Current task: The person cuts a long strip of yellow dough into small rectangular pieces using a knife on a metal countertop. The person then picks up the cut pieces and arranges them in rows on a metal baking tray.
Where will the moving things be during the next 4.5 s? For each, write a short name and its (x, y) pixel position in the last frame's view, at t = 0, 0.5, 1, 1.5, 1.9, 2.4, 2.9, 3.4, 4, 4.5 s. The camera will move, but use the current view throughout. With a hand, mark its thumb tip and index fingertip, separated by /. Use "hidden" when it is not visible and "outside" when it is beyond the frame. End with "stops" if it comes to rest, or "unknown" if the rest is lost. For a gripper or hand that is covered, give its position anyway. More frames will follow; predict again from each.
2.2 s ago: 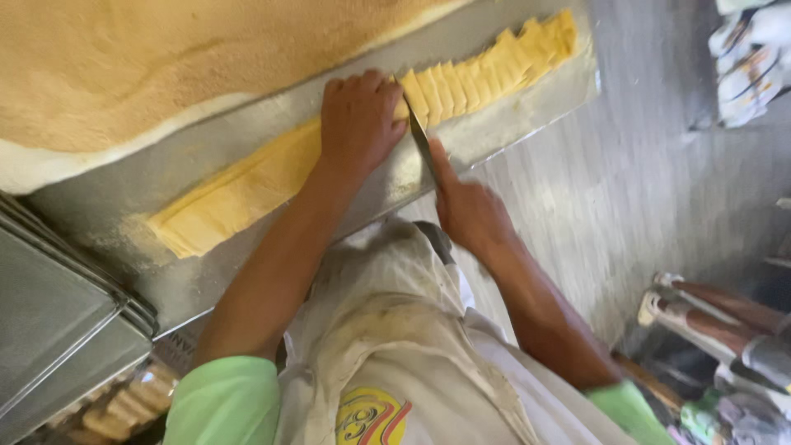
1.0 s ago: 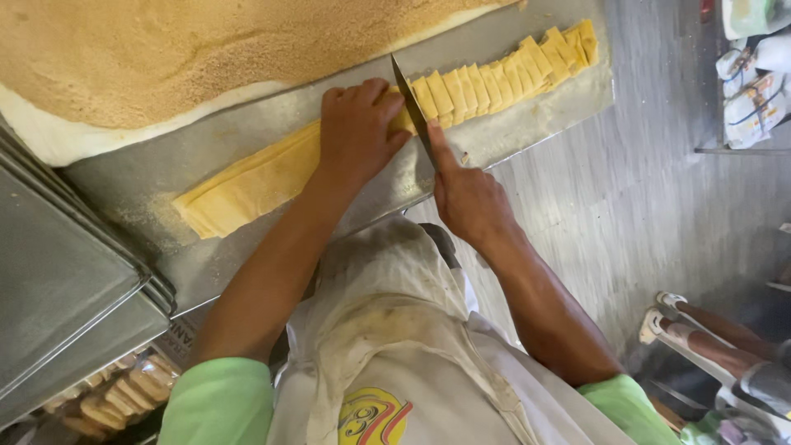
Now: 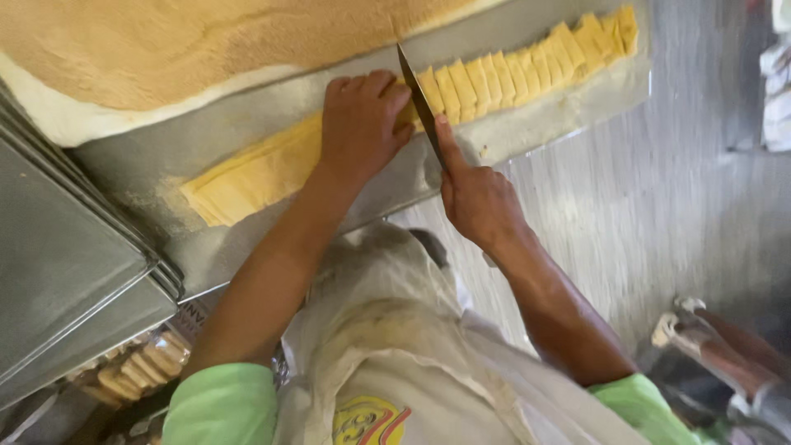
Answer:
kitchen knife: (431, 126) (441, 140) (437, 123) (444, 126) (421, 101) (446, 126) (428, 129) (454, 149) (420, 124) (430, 127)
left hand: (408, 133)/(404, 96) (416, 115)/(411, 89) (422, 118)/(421, 89) (417, 127)/(410, 96) (413, 115)/(411, 84) (418, 130)/(411, 97) (412, 126)/(412, 95) (419, 136)/(414, 98) (412, 123)/(410, 99) (409, 130)/(405, 99)
right hand: (448, 181)/(449, 120) (461, 181)/(456, 122) (451, 164)/(448, 103) (460, 181)/(466, 120) (436, 153)/(436, 92) (460, 178)/(465, 115) (446, 174)/(446, 116) (464, 200)/(473, 141) (440, 170)/(439, 110) (447, 181)/(450, 118)

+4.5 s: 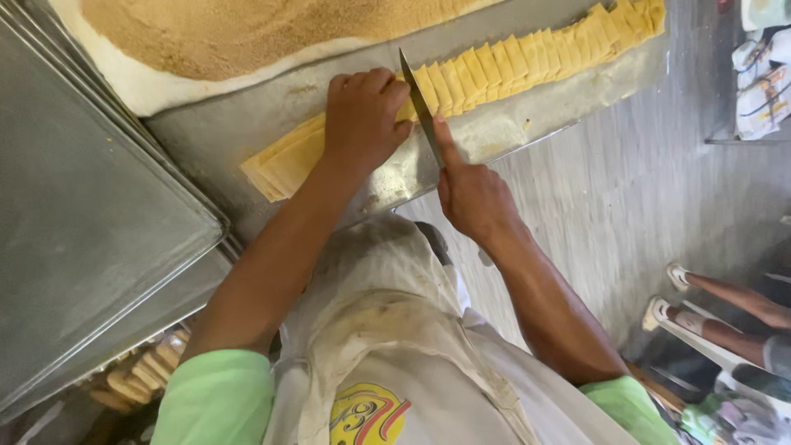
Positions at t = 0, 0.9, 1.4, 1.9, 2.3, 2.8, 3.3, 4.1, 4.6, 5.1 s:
kitchen knife: (429, 125) (454, 148) (429, 126) (433, 126) (470, 179) (454, 123) (477, 157) (454, 89) (479, 137) (442, 86)
left hand: (408, 127)/(404, 96) (408, 137)/(404, 103) (411, 130)/(406, 99) (420, 121)/(418, 97) (429, 129)/(422, 91) (428, 116)/(426, 87) (457, 117)/(459, 87) (450, 113)/(449, 84) (450, 128)/(442, 90) (441, 108)/(437, 85)
right hand: (445, 179)/(449, 116) (466, 196)/(473, 137) (448, 178)/(448, 114) (447, 172)/(447, 111) (480, 224)/(489, 166) (470, 172)/(470, 112) (492, 206)/(494, 150) (460, 142)/(466, 90) (492, 189)/(499, 131) (447, 142)/(456, 83)

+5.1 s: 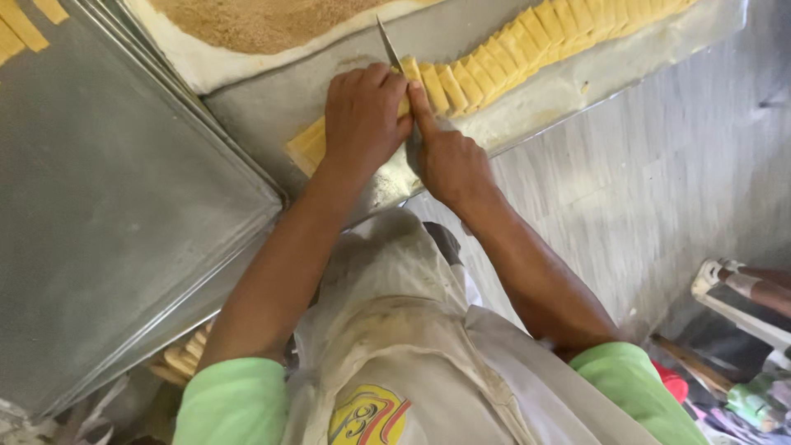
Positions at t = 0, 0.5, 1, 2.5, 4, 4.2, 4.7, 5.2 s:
kitchen knife: (408, 91) (444, 145) (398, 95) (422, 147) (448, 178) (411, 134) (398, 132) (408, 140)
left hand: (409, 114)/(401, 92) (406, 139)/(395, 98) (400, 123)/(393, 94) (392, 149)/(378, 114) (396, 153)/(380, 111) (395, 148)/(384, 108) (389, 137)/(382, 112) (388, 148)/(379, 113)
right hand: (420, 149)/(423, 87) (461, 200)/(464, 138) (413, 151)/(410, 92) (440, 196)/(439, 134) (467, 223)/(465, 162) (437, 182)/(432, 123) (421, 176)/(409, 119) (437, 190)/(429, 128)

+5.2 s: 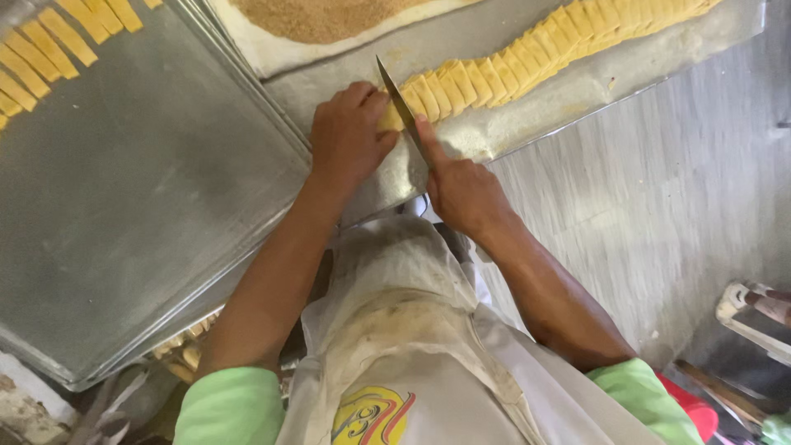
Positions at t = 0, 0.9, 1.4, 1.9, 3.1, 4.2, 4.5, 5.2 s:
kitchen knife: (412, 127) (435, 158) (438, 151) (395, 141) (377, 122) (393, 163) (406, 169) (451, 150)
long strip of yellow dough: (376, 121) (376, 121) (376, 121) (376, 121) (376, 121) (348, 135) (354, 137) (262, 185)
left hand: (391, 135)/(384, 99) (401, 153)/(388, 106) (381, 141)/(371, 91) (378, 149)/(372, 117) (362, 128)/(360, 124) (359, 127)/(359, 134) (363, 152)/(360, 143) (359, 185)/(352, 138)
right hand: (438, 180)/(433, 116) (455, 209)/(459, 150) (457, 201)/(458, 138) (423, 183)/(404, 120) (403, 168)/(387, 108) (420, 205)/(405, 149) (429, 207)/(419, 152) (454, 185)/(469, 125)

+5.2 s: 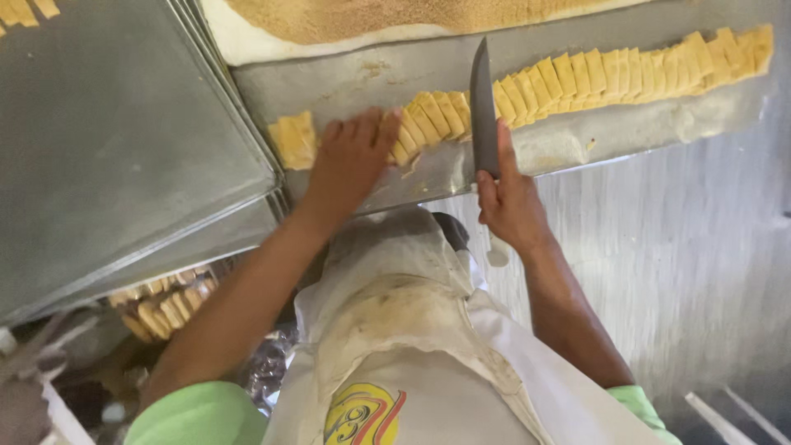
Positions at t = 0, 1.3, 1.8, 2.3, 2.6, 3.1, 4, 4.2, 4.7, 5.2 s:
kitchen knife: (486, 142) (479, 191) (421, 185) (414, 168) (393, 150) (373, 134) (385, 121) (377, 124) (417, 168) (376, 157)
long strip of yellow dough: (293, 140) (362, 113) (290, 137) (344, 135) (355, 135) (334, 123) (337, 133) (340, 134) (326, 158) (328, 153)
left hand: (385, 163)/(393, 112) (385, 144)/(392, 89) (298, 166)/(271, 122) (356, 150)/(339, 123) (353, 145)/(348, 135) (342, 137)/(339, 125) (356, 145)/(351, 134) (361, 139)/(358, 137) (350, 164)/(349, 168) (352, 169)/(352, 152)
right hand: (481, 177)/(508, 121) (492, 233)/(498, 184) (443, 227)/(439, 167) (430, 208)/(432, 151) (417, 194)/(413, 139) (418, 183)/(388, 127) (416, 159)/(397, 104) (414, 167)/(393, 111) (447, 208)/(430, 152) (413, 198)/(389, 143)

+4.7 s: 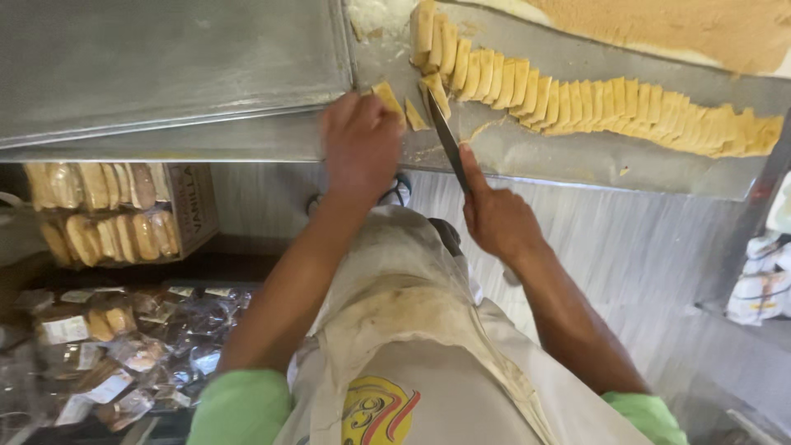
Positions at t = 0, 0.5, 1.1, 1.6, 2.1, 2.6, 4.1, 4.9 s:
kitchen knife: (452, 153) (420, 127) (421, 146) (419, 159) (402, 140) (413, 145) outside outside
long strip of yellow dough: (384, 105) (386, 101) (384, 99) (373, 121) (374, 104) (414, 111) stops
left hand: (393, 124)/(390, 128) (391, 131)/(398, 113) (393, 124)/(395, 122) (362, 144)/(364, 136) (383, 133)/(378, 129) (383, 130)/(381, 127) unknown
right hand: (468, 202)/(471, 142) (441, 181)/(439, 117) (447, 205)/(440, 143) (442, 208)/(440, 146) (428, 204)/(423, 140) (434, 199)/(430, 138) (558, 30)/outside outside

